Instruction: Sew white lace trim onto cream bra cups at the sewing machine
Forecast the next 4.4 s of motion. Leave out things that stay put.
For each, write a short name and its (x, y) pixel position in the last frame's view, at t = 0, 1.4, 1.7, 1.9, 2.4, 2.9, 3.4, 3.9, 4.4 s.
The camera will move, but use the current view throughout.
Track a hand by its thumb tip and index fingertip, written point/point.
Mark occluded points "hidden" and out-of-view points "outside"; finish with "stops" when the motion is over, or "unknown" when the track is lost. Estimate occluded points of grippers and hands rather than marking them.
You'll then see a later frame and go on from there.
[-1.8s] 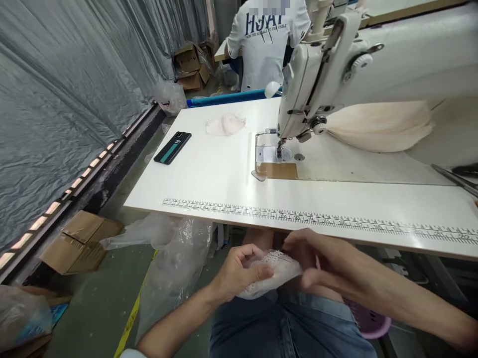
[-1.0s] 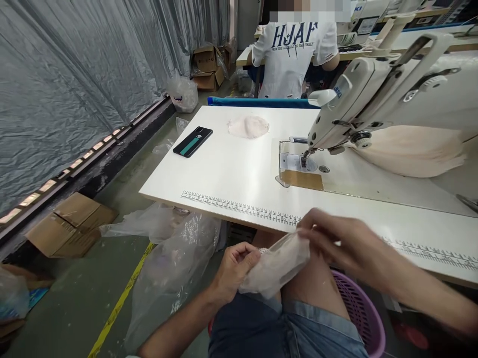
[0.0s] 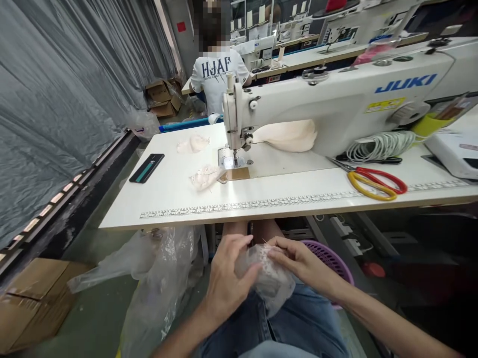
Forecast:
cream bra cup with white lace: (267, 275) (308, 258) (317, 259) (321, 254) (318, 259) (319, 251) (308, 246) (305, 249) (301, 246)
left hand: (257, 263)/(254, 239) (314, 253)/(307, 256) (325, 251)/(312, 255) (330, 247)/(318, 253) (332, 252)/(321, 256) (328, 245)/(317, 251) (316, 242)/(305, 243) (313, 239)/(304, 245) (311, 231)/(302, 243)
right hand: (267, 252)/(266, 260) (311, 232)/(313, 243) (342, 244)/(336, 250) (341, 246)/(331, 241) (328, 248)/(322, 255) (345, 246)/(342, 258) (319, 245)/(322, 256) (320, 252)/(316, 254) (313, 243)/(319, 254)

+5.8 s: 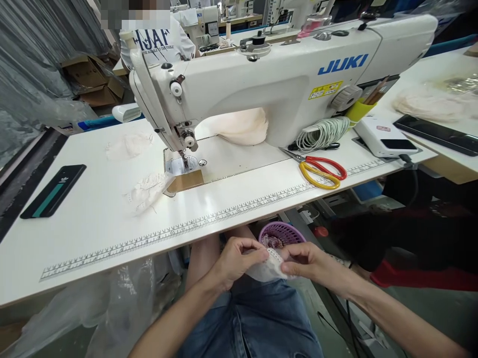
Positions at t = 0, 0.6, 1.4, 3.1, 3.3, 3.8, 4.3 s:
cream bra cup with white lace: (268, 266) (273, 275) (270, 278) (172, 174) (173, 171) (175, 164) (177, 164)
left hand: (273, 255)/(272, 259) (279, 262)/(270, 260) (279, 264)/(270, 261) (174, 163)/(182, 163) (173, 159)/(177, 167) (175, 166)/(184, 169) (175, 169)/(179, 177)
right hand: (280, 271)/(281, 273) (285, 281)/(292, 284) (288, 265)/(274, 272) (185, 176)/(182, 177) (185, 176)/(183, 172) (187, 177)/(183, 173) (189, 177)/(185, 176)

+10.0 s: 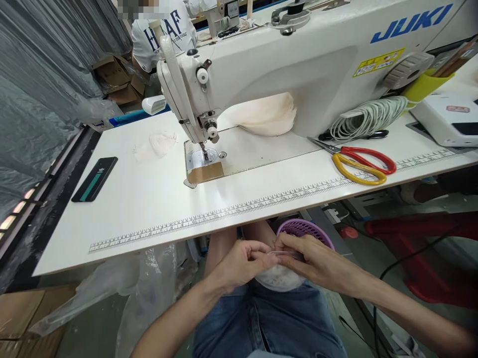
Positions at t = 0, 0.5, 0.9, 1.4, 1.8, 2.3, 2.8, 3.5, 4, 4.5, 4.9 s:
cream bra cup with white lace: (279, 273) (268, 267) (259, 267) (265, 242) (276, 264) (273, 268) (270, 272) (263, 277) (261, 279) stops
left hand: (283, 258)/(277, 265) (269, 272)/(271, 267) (268, 273)/(254, 267) (261, 256)/(260, 251) (282, 272)/(275, 256) (276, 269)/(270, 269) (267, 283)/(259, 279) (260, 281)/(256, 280) (265, 285)/(259, 286) (265, 288)/(261, 287) (252, 295)/(249, 289)
right hand: (275, 256)/(283, 260) (274, 271)/(280, 270) (276, 252)/(275, 254) (277, 245)/(271, 247) (281, 257)/(280, 264) (281, 265)/(279, 273) (277, 267)/(284, 270) (270, 278)/(270, 282) (266, 283)/(271, 287) (267, 285)/(268, 288) (270, 283)/(275, 283)

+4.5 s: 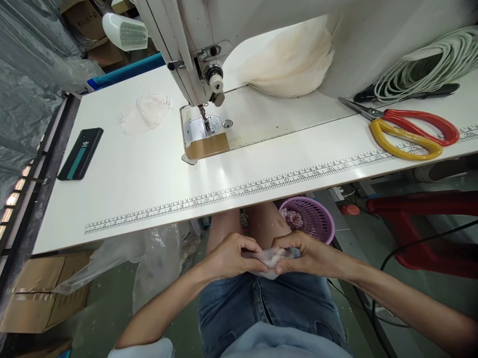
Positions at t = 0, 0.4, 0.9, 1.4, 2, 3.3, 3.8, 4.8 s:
cream bra cup with white lace: (270, 262) (267, 262) (261, 266) (258, 270) (258, 269) (253, 269) stops
left hand: (273, 272)/(268, 268) (259, 277)/(255, 270) (259, 283)/(260, 267) (255, 278)/(254, 272) (257, 280)/(257, 270) (246, 285)/(251, 272) (246, 282)/(248, 270) (254, 274)/(252, 272)
right hand: (277, 270)/(276, 270) (279, 265)/(283, 264) (265, 269)/(273, 270) (264, 272)/(272, 277) (261, 269)/(264, 271) (255, 270)/(260, 274) stops

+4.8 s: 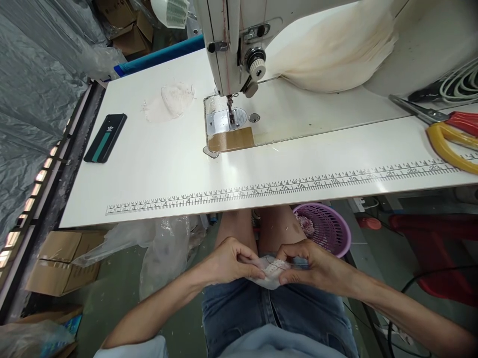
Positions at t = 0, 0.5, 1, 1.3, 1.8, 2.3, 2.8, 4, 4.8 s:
cream bra cup with white lace: (270, 271) (276, 273) (277, 270) (274, 270) (268, 272) (272, 277) (272, 274) (271, 276) (247, 261)
left hand: (270, 278)/(268, 275) (277, 284)/(272, 275) (276, 272)/(268, 268) (274, 273)/(269, 269) (271, 269)/(268, 268) (273, 277)/(271, 274) (271, 275)/(269, 275) (269, 271)/(264, 266) (215, 238)/(215, 221)
right hand: (275, 277)/(280, 278) (275, 272)/(283, 277) (287, 277)/(285, 260) (282, 274)/(281, 261) (281, 279)/(279, 280) (281, 273)/(273, 267) (279, 269)/(289, 282) (283, 286)/(275, 286) (300, 251)/(295, 260)

